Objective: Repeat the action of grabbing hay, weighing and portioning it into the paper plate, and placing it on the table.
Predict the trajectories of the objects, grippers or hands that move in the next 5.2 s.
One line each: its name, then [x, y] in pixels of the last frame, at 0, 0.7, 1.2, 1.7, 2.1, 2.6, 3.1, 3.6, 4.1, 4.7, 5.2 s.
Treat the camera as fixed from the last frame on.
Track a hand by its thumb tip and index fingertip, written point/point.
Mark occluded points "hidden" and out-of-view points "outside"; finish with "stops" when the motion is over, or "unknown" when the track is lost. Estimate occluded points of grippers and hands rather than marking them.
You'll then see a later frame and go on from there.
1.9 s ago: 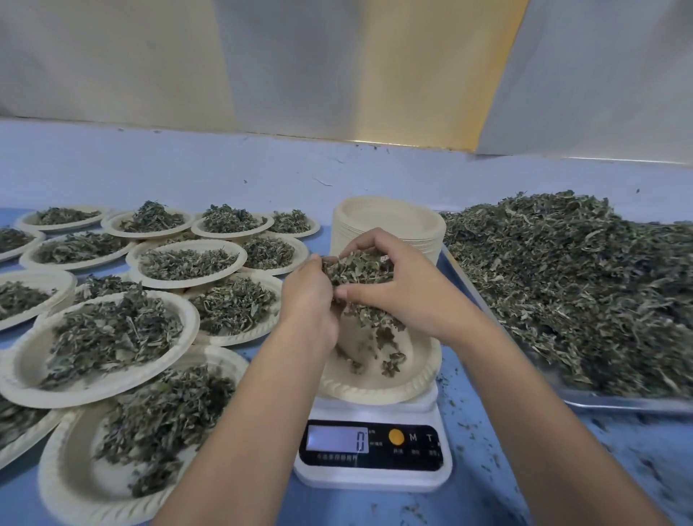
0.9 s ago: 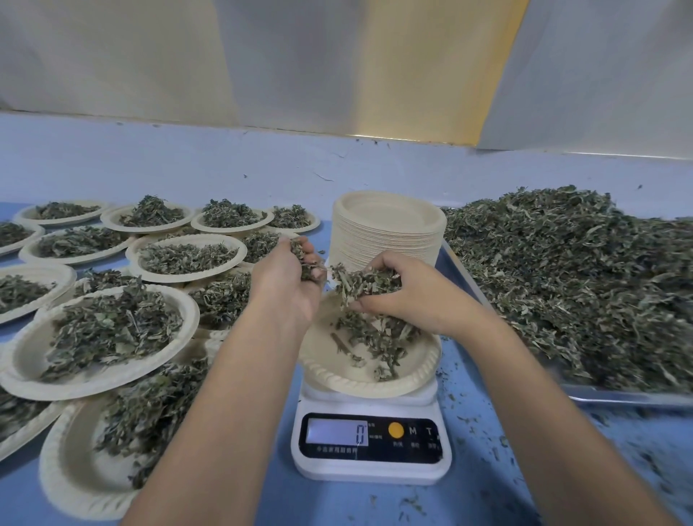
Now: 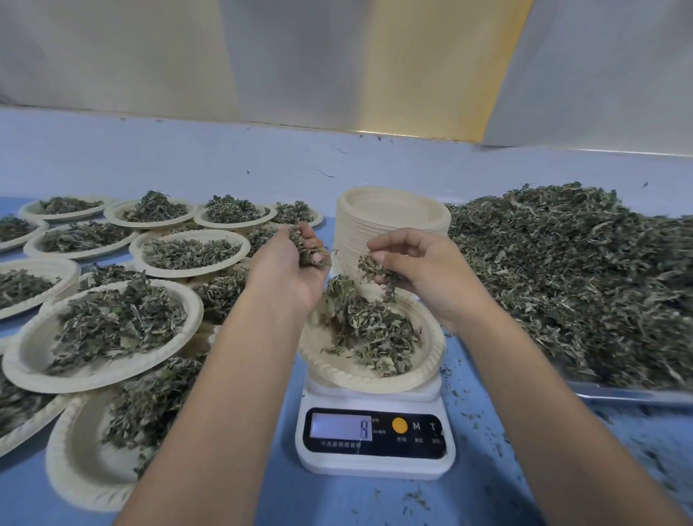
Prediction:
handful of dried hay: [366, 323] [367, 328] [368, 329] [376, 333] stops
left hand: [291, 226]/[307, 225] [297, 220]/[314, 217] [296, 228]/[315, 223] [290, 229]/[309, 225] [292, 232]/[310, 227] [326, 235]/[347, 233] [347, 241]/[364, 231] [348, 246]/[358, 221] [356, 232]/[378, 230] [365, 239]/[390, 242] [373, 233]/[396, 235]
right hand: [373, 259]/[368, 248] [366, 238]/[350, 251] [347, 267]/[352, 270] [380, 254]/[384, 260] [370, 263]/[383, 277] [333, 268]/[338, 225] [355, 260]/[351, 250] [389, 254]/[391, 247] [387, 255]/[382, 268] [379, 275]/[375, 265] [379, 264]/[377, 259]

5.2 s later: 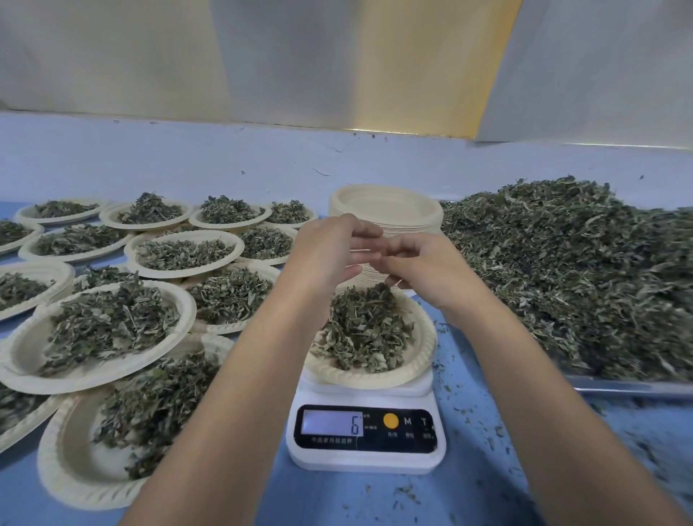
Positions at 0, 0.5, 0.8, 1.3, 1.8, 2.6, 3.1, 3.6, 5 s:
pinch of dried hay: hidden hidden hidden hidden hidden [492, 289] [504, 260] [394, 246] [379, 275]
left hand: [362, 229]/[385, 231] [384, 226]/[410, 229] [434, 231]/[462, 234] [478, 235]/[508, 239] [435, 228]/[460, 233] [423, 232]/[447, 235] [407, 228]/[432, 232] [318, 218]/[342, 219] [320, 227]/[345, 228]
right hand: [370, 261]/[367, 255] [410, 249]/[399, 245] [501, 265]/[495, 271] [488, 308]/[497, 279] [482, 292]/[487, 280] [501, 290]/[482, 288] [513, 247]/[504, 236] [396, 228]/[387, 217] [366, 253]/[357, 241]

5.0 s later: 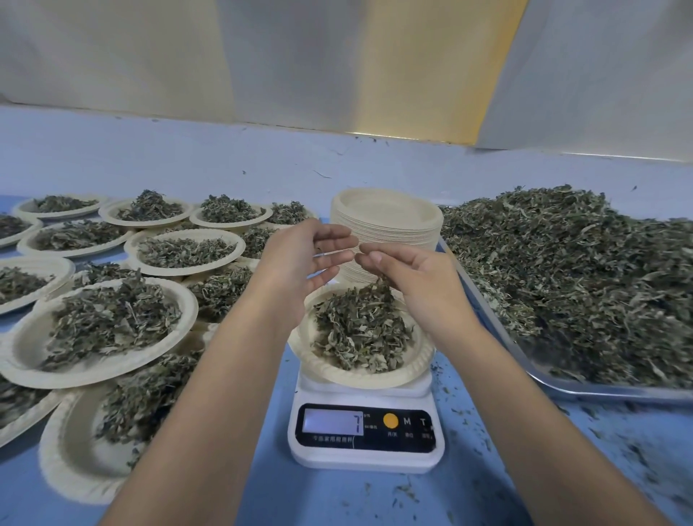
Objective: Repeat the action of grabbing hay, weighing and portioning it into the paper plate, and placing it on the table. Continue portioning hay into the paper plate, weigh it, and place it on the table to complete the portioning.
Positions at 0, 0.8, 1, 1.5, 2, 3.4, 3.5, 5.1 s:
beige paper plate: [362, 335] [362, 335] [362, 335] [362, 335] [362, 335] [288, 279] [257, 260] [77, 245]
handful of dried hay: [361, 326] [361, 326] [361, 326] [361, 326] [361, 326] [287, 270] [256, 252] [77, 240]
pinch of dried hay: [381, 278] [491, 292] hidden hidden hidden hidden hidden hidden
left hand: [324, 229]/[349, 230] [445, 231]/[472, 235] [474, 239]/[504, 245] [447, 240]/[476, 244] [331, 235]/[352, 237] [235, 257]/[241, 235] [203, 244]/[210, 224] [55, 268]/[56, 272]
right hand: [369, 255]/[360, 244] [498, 276]/[487, 266] [531, 281]/[520, 284] [499, 275]/[496, 248] [418, 259]/[411, 253] [349, 231]/[330, 215] [319, 222]/[305, 206] [167, 203]/[172, 205]

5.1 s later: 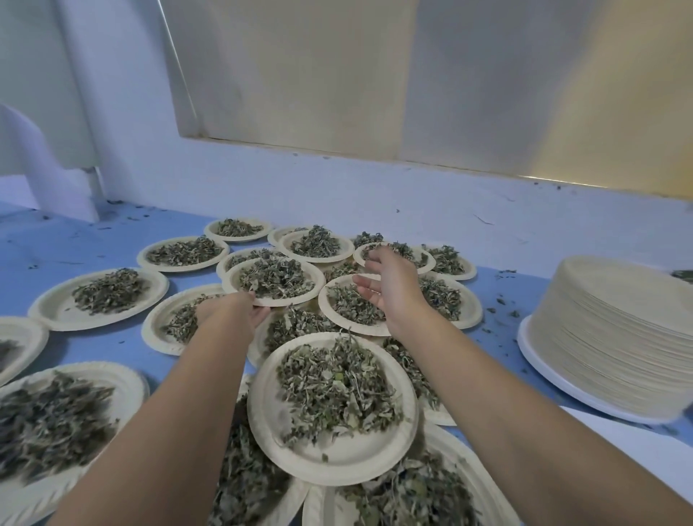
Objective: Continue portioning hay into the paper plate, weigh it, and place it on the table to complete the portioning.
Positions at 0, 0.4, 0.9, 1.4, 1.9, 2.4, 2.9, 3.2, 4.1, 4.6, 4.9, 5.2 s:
beige paper plate: [633, 291] [633, 291] [633, 291] [655, 295] [667, 294] outside outside outside [677, 504] outside stops
left hand: [252, 300]/[247, 302] [249, 320]/[253, 299] unknown
right hand: [373, 256]/[369, 255] [402, 266]/[402, 262] [539, 271]/[531, 256] [663, 307]/[636, 309] [679, 319]/[636, 292] [677, 345]/[665, 323] outside outside outside outside outside outside

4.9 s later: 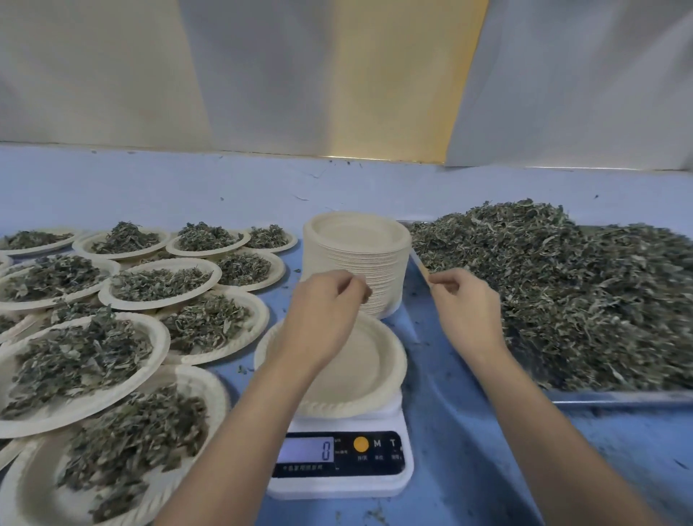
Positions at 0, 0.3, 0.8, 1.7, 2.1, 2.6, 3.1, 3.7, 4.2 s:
handful of dried hay: hidden [503, 294] [509, 303] [487, 303] [508, 303] [452, 240] [330, 276] [326, 289] [300, 298]
left hand: [358, 274]/[372, 297] [452, 254]/[475, 277] [479, 253]/[500, 272] [454, 246]/[478, 267] [446, 265]/[472, 280] [389, 266]/[412, 273] [295, 266]/[321, 266] [300, 256]/[321, 263] [264, 258]/[278, 260]
right hand: [441, 283]/[429, 275] [482, 301]/[498, 279] [490, 302]/[508, 302] [470, 297]/[476, 295] [533, 271]/[519, 275] [463, 217]/[440, 224] [339, 236]/[325, 248] [311, 265]/[307, 267] [329, 264]/[330, 273]

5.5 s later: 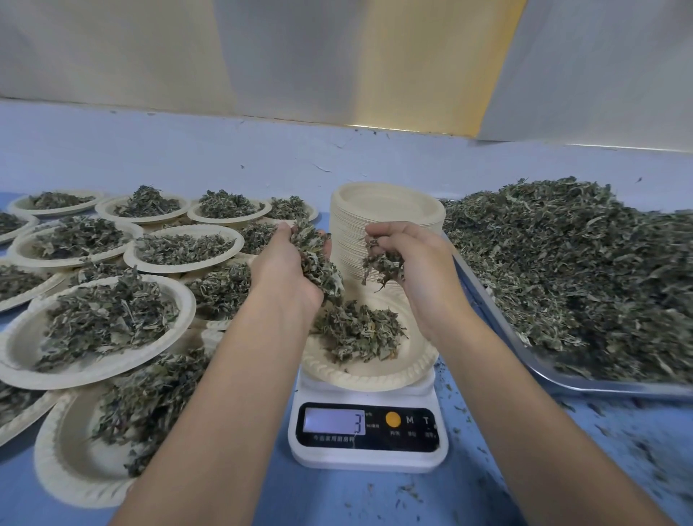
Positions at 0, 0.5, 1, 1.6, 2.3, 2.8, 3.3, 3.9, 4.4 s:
handful of dried hay: [323, 271] [320, 265] [329, 271] [348, 262] [365, 319] [371, 326] stops
left hand: [291, 222]/[305, 224] [291, 224]/[309, 226] [301, 220]/[322, 224] [307, 216]/[325, 223] [296, 220]/[312, 225] [301, 218]/[320, 224] [313, 223]/[325, 220] [331, 224]/[351, 229] [299, 222]/[316, 227]
right hand: [382, 244]/[365, 230] [373, 251]/[348, 250] [335, 239]/[335, 234] [352, 254]/[351, 243] [355, 272]/[354, 271] [369, 264]/[351, 251] [340, 255]/[344, 231] [346, 263]/[340, 250] [367, 246]/[367, 237]

